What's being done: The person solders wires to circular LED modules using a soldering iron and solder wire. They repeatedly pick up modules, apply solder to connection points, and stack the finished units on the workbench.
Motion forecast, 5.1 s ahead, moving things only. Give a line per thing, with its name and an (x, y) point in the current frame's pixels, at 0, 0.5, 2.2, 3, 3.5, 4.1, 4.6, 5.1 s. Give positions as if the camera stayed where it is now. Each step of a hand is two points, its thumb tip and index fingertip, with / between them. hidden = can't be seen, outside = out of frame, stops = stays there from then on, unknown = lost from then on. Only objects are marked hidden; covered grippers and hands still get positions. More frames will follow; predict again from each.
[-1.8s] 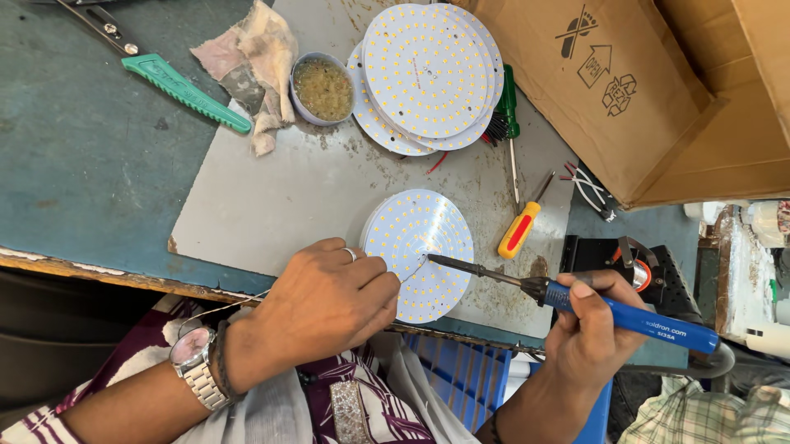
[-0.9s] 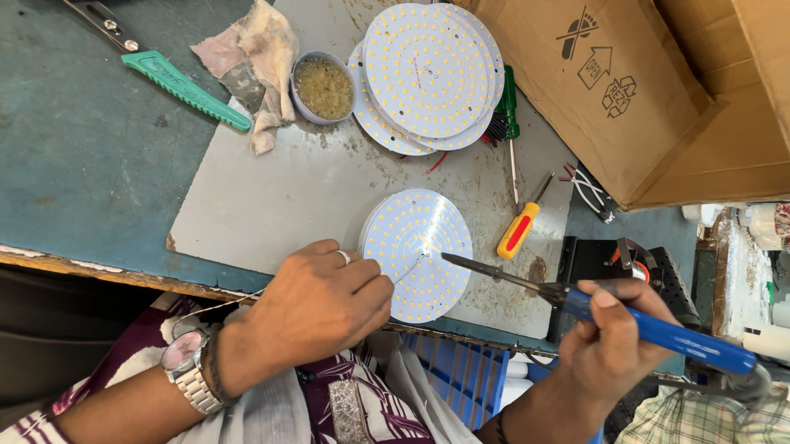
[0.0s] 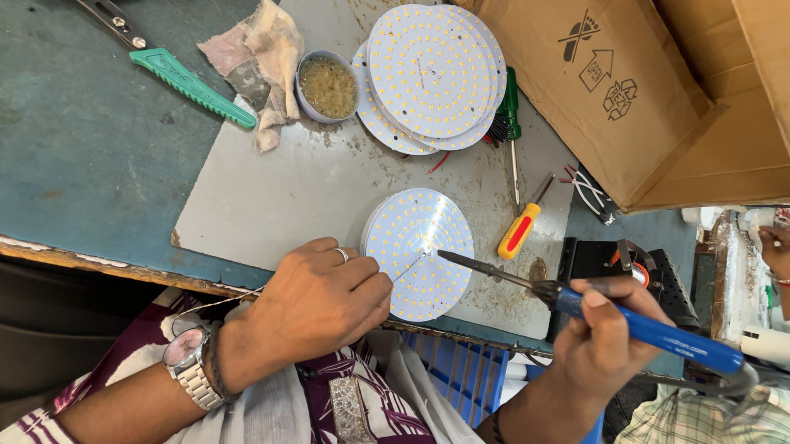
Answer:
blue soldering iron: (588, 307) (571, 299) (704, 436) (696, 351) (660, 402) (590, 372) (594, 375) (609, 381)
length of solder wire: (395, 281) (400, 275) (344, 314) (477, 316) (464, 341) (442, 339) stops
round white LED module: (420, 254) (420, 254) (499, 169) (521, 168) stops
left hand: (384, 297)/(366, 295) (388, 293)/(372, 290) (483, 158)/(473, 168) (467, 322)/(460, 317) (450, 349)/(441, 344) (433, 351)/(431, 343) stops
right hand: (602, 300)/(591, 298) (579, 288)/(574, 283) outside/(711, 437) (733, 381)/(702, 346) (690, 420)/(674, 410) (597, 366)/(584, 357) (599, 364)/(588, 356) (619, 375)/(612, 367)

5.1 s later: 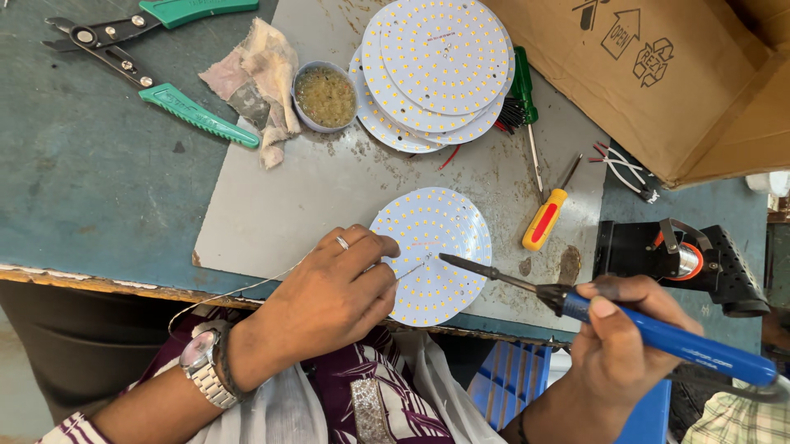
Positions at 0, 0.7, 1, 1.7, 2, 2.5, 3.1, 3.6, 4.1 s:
blue soldering iron: (599, 313) (574, 308) (582, 309) (651, 309) (655, 323) (567, 297) (565, 295) (582, 306) (567, 303)
length of solder wire: (399, 277) (404, 268) (397, 281) (404, 264) (407, 257) (412, 246) (417, 245) (416, 255) (422, 254)
round white LED module: (430, 257) (430, 257) (430, 257) (398, 201) (427, 27) (409, 62) stops
left hand: (389, 291)/(384, 283) (394, 283)/(388, 275) (387, 296)/(378, 288) (351, 260)/(342, 258) (445, 68)/(431, 75) (404, 258)/(399, 249) (410, 255)/(406, 245) (408, 264)/(404, 255) (403, 268)/(406, 259)
right hand: (609, 306)/(602, 299) (576, 295)/(571, 288) (591, 304)/(590, 289) (687, 314)/(671, 313) (695, 333)/(680, 326) (573, 289)/(570, 280) (567, 285)/(560, 278) (594, 300)/(582, 292) (569, 294)/(564, 287)

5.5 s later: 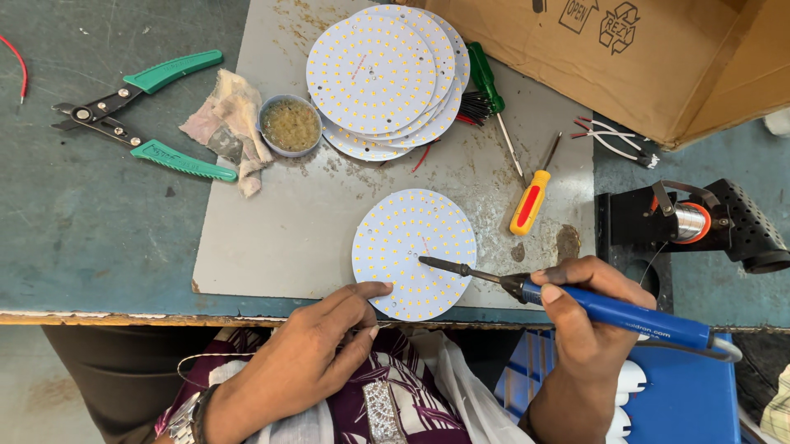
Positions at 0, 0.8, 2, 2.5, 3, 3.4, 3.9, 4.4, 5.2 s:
blue soldering iron: (562, 300) (639, 301) (571, 252) (512, 256) (601, 248) (606, 290) (588, 286) stops
length of solder wire: (380, 324) (328, 291) (455, 277) (385, 282) (359, 305) (358, 308) (365, 297) (370, 295) (362, 297)
round white LED module: (413, 254) (374, 256) hidden hidden (359, 47) stops
left hand: (370, 335)/(361, 332) (318, 298)/(319, 295) (442, 289)/(436, 297) (342, 292)/(346, 284) (348, 322)/(345, 313) (347, 323)/(336, 323) (356, 312)/(345, 311) (362, 309)/(351, 306) (353, 311)/(342, 311)
right hand: (556, 290)/(551, 279) (670, 307)/(657, 299) (519, 268)/(567, 266) (472, 272)/(507, 268) (615, 285)/(615, 233) (633, 282)/(613, 275) (596, 276)/(580, 270) (591, 267)/(580, 258) (592, 274)/(573, 269)

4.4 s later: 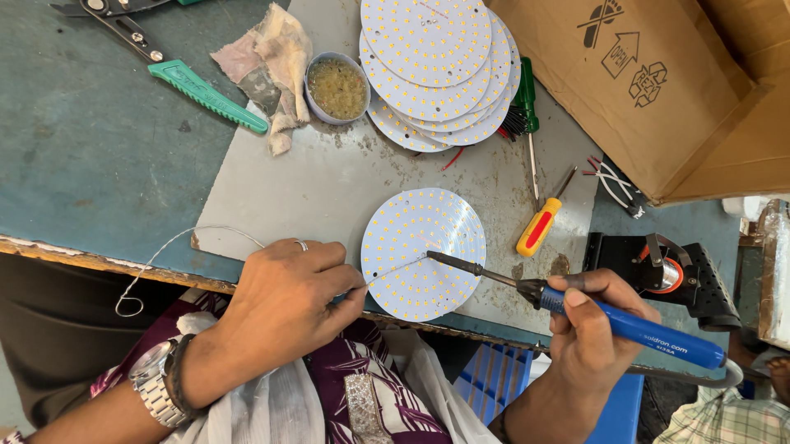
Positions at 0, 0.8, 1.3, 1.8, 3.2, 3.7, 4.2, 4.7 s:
blue soldering iron: (573, 307) (572, 309) (566, 307) (591, 315) (571, 307) (697, 338) (664, 341) (583, 318)
length of solder wire: (370, 282) (363, 283) (367, 281) (375, 281) (375, 277) (341, 129) (381, 209) (405, 258)
round white LED module: (423, 254) (423, 254) (423, 254) (423, 254) (423, 254) (461, 148) (457, 87) (454, 40)
left hand: (361, 295)/(349, 289) (352, 296)/(340, 293) (356, 293)/(345, 287) (367, 303)/(360, 294) (365, 289)/(360, 282) (375, 140)/(377, 147) unknown
right hand: (580, 297)/(570, 287) (579, 303)/(563, 295) (572, 300)/(562, 290) (610, 308)/(612, 296) (584, 296)/(575, 289) (729, 361)/(700, 330) (700, 355)/(675, 342) (601, 316)/(584, 307)

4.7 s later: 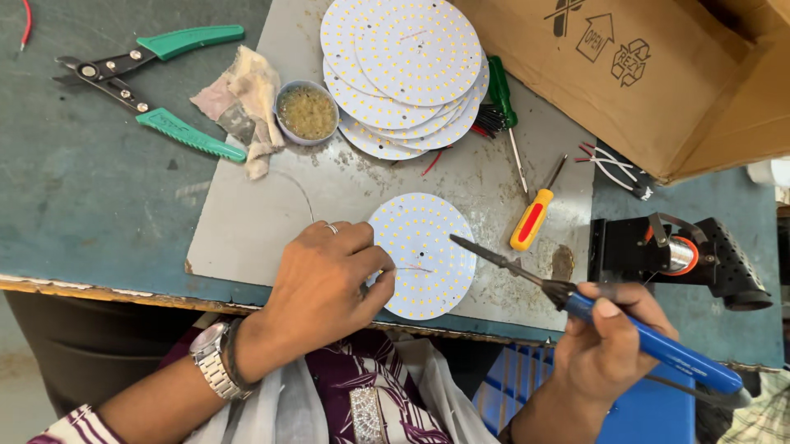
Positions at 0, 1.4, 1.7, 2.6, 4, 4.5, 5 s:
blue soldering iron: (595, 313) (593, 303) (587, 303) (577, 307) (693, 325) (679, 328) (641, 305)
length of solder wire: (395, 269) (389, 253) (389, 257) (394, 256) hidden hidden (334, 181)
round white LED module: (421, 255) (421, 255) (421, 255) (421, 255) hidden (409, 37) (409, 37)
left hand: (391, 273)/(380, 273) (385, 260)/(371, 260) (384, 265)/(370, 265) (390, 263)/(377, 262) unknown
right hand: (614, 310)/(595, 302) (605, 293)/(593, 284) (603, 295)/(587, 292) (578, 294)/(566, 291) (738, 339)/(713, 326) (721, 340)/(709, 335) (678, 308)/(664, 302)

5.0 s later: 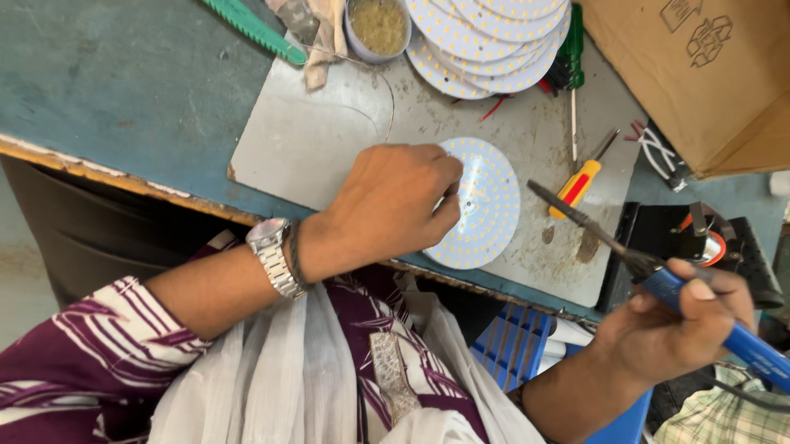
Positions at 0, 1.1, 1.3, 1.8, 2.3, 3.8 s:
blue soldering iron: (669, 289) (611, 272) (612, 272) (621, 276) (625, 278) (612, 275)
length of solder wire: (390, 111) (459, 202) (463, 203) (448, 204) stops
left hand: (449, 195)/(437, 192) (449, 208)/(442, 199) (454, 209)/(448, 200) (440, 212)/(431, 203) stops
right hand: (708, 295)/(693, 288) (624, 268)/(612, 256) (624, 266)/(613, 255) (637, 271)/(620, 264) (642, 270)/(624, 264) (626, 271)/(610, 262)

